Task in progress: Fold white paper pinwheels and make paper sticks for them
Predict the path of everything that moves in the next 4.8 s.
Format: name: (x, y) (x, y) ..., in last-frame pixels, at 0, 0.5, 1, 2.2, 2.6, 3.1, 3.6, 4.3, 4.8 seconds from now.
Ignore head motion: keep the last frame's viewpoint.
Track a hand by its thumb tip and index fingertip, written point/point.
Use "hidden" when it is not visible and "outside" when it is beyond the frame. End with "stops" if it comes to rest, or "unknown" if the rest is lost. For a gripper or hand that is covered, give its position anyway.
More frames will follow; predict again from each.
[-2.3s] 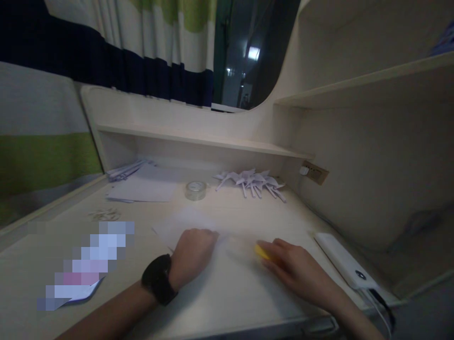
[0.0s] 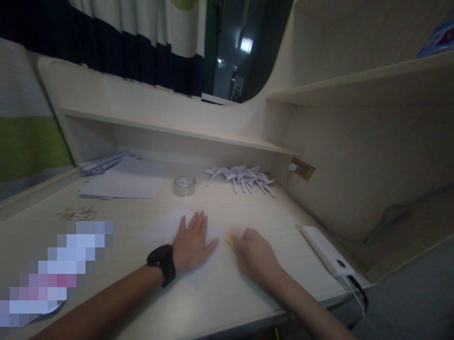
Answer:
yellow utility knife: (231, 240) (230, 241) (230, 245) (233, 246) (233, 245) (268, 226) (247, 216) (256, 236) (257, 239)
white paper sheet: (181, 240) (183, 239) (184, 241) (187, 243) (188, 243) (184, 230) (197, 246) (201, 246) (202, 245)
left hand: (215, 239)/(208, 218) (217, 240)/(206, 218) (217, 241)/(205, 219) (218, 244)/(206, 220) (218, 244)/(206, 220) (206, 248)/(209, 222) (206, 282)/(214, 272) (207, 246)/(211, 225) (209, 253)/(208, 221)
right hand: (238, 248)/(234, 241) (238, 249)/(234, 241) (243, 257)/(233, 244) (241, 256)/(235, 242) (241, 255)/(234, 241) (271, 236)/(269, 222) (244, 206)/(239, 211) (259, 241)/(257, 243) (257, 245)/(251, 240)

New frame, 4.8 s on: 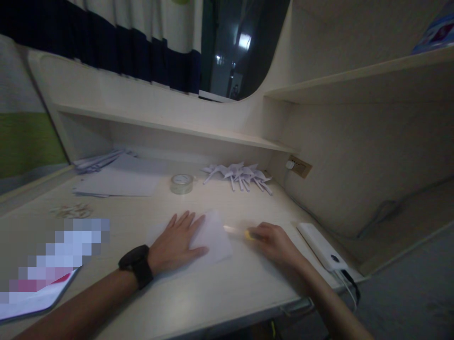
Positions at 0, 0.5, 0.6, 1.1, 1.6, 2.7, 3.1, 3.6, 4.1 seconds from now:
yellow utility knife: (253, 235) (257, 229) (257, 228) (254, 231) (239, 243) (239, 262) (237, 263) (237, 263) (240, 267)
white paper sheet: (199, 242) (198, 241) (198, 247) (192, 262) (192, 253) hidden hidden hidden (189, 256)
left hand: (206, 250)/(205, 218) (205, 247)/(204, 210) (204, 237)/(201, 210) (200, 234)/(200, 229) (209, 220)/(211, 209) unknown
right hand: (253, 241)/(248, 237) (258, 233)/(252, 227) (257, 233)/(251, 224) (256, 236)/(247, 226) (241, 247)/(236, 242) (242, 266)/(235, 261) (238, 268)/(233, 264) (237, 269)/(233, 267) (240, 273)/(233, 269)

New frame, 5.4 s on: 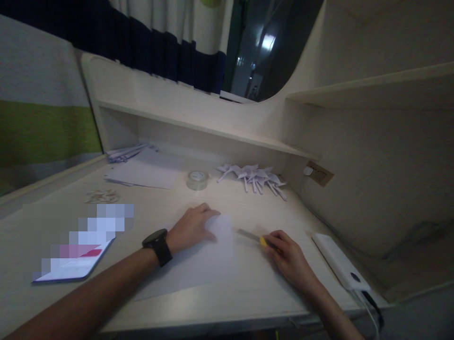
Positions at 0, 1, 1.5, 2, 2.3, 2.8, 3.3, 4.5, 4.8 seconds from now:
yellow utility knife: (268, 244) (280, 254) (243, 269) (241, 270) (236, 272) (230, 271) (231, 273) (268, 251) (275, 237)
white paper sheet: (196, 257) (205, 248) (201, 250) (198, 254) (199, 255) (199, 255) (198, 255) (197, 248) (201, 238)
left hand: (217, 239)/(220, 215) (220, 209)/(221, 211) (222, 216)/(222, 217) (219, 246)/(230, 232) (220, 246)/(230, 231) (220, 247)/(230, 232) (220, 247)/(230, 232) (219, 243)/(219, 213) (219, 250)/(212, 215)
right hand: (268, 247)/(261, 243) (250, 266)/(244, 265) (248, 270)/(250, 275) (250, 271)/(248, 272) (248, 275)/(248, 278) (243, 270)/(244, 276) (247, 273)/(251, 276) (273, 255)/(284, 256) (276, 239)/(282, 239)

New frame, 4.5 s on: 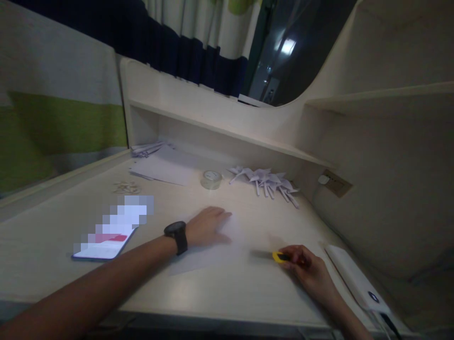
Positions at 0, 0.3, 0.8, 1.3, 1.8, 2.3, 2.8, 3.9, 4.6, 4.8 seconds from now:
yellow utility knife: (282, 257) (289, 243) (320, 250) stops
white paper sheet: (209, 246) (214, 236) (214, 234) (222, 233) (237, 205) (234, 226) (234, 202) (224, 197) (226, 213) (219, 228)
left hand: (231, 243)/(231, 214) (231, 250)/(225, 215) (226, 258)/(234, 238) (222, 241)/(232, 228) (227, 185)/(226, 183) (217, 195)/(214, 193) (210, 189)/(208, 186) (216, 190)/(227, 194) (221, 202)/(222, 195) (221, 213)/(223, 217)
right hand: (285, 262)/(295, 264) (287, 246)/(294, 247) (266, 230)/(262, 226) (248, 205)/(246, 203) (261, 200)/(252, 197) (248, 211)/(244, 208) (260, 200)/(257, 199) (249, 207)/(258, 198) (248, 207)/(253, 197) (255, 209)/(256, 194)

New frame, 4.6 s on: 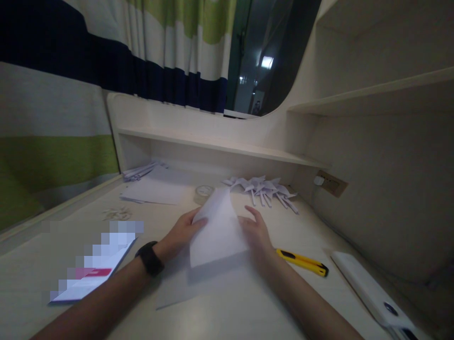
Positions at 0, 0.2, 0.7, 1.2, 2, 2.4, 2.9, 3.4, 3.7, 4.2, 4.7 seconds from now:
white paper sheet: (218, 230) (211, 248) (213, 243) (212, 248) (218, 255) (218, 261) (219, 265) (221, 261) (226, 263) (234, 255) (243, 253)
left hand: (210, 219)/(213, 211) (210, 232)/(215, 235) (204, 224)/(209, 222) (199, 221)/(204, 220) (228, 243)/(225, 242) (233, 247)/(225, 249) (233, 249)/(225, 252) (235, 248)/(228, 249) (234, 237)/(226, 253) (233, 237)/(223, 253) (233, 240)/(218, 254)
right hand: (239, 221)/(246, 208) (247, 222)/(248, 206) (251, 227)/(247, 223) (257, 222)/(253, 220) (238, 223)/(240, 224) (237, 221)/(240, 230) (239, 221)/(242, 231) (243, 217)/(245, 228) (250, 210)/(253, 224) (257, 208)/(257, 216) (265, 204)/(262, 213)

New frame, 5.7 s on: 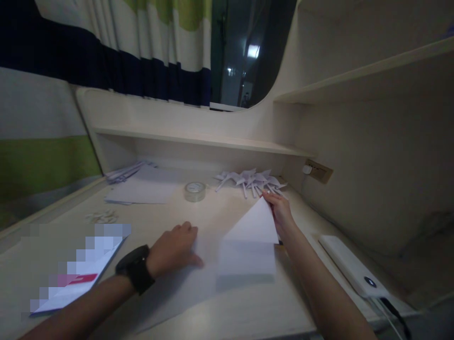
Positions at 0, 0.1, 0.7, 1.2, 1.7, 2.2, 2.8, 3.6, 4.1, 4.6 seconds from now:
white paper sheet: (251, 236) (252, 235) (249, 236) (245, 239) (220, 246) (212, 262) (232, 240) (214, 254) (206, 269) (208, 254)
white paper sheet: (178, 278) (179, 278) (151, 216) (145, 201) stops
right hand: (261, 193)/(262, 198) (262, 193)/(263, 198) (256, 196)/(258, 200) (250, 200)/(252, 204) (230, 200)/(231, 206) (227, 207)/(227, 213) (251, 197)/(251, 201) (233, 203)/(235, 211) (232, 241)/(232, 243) (245, 218)/(242, 222)

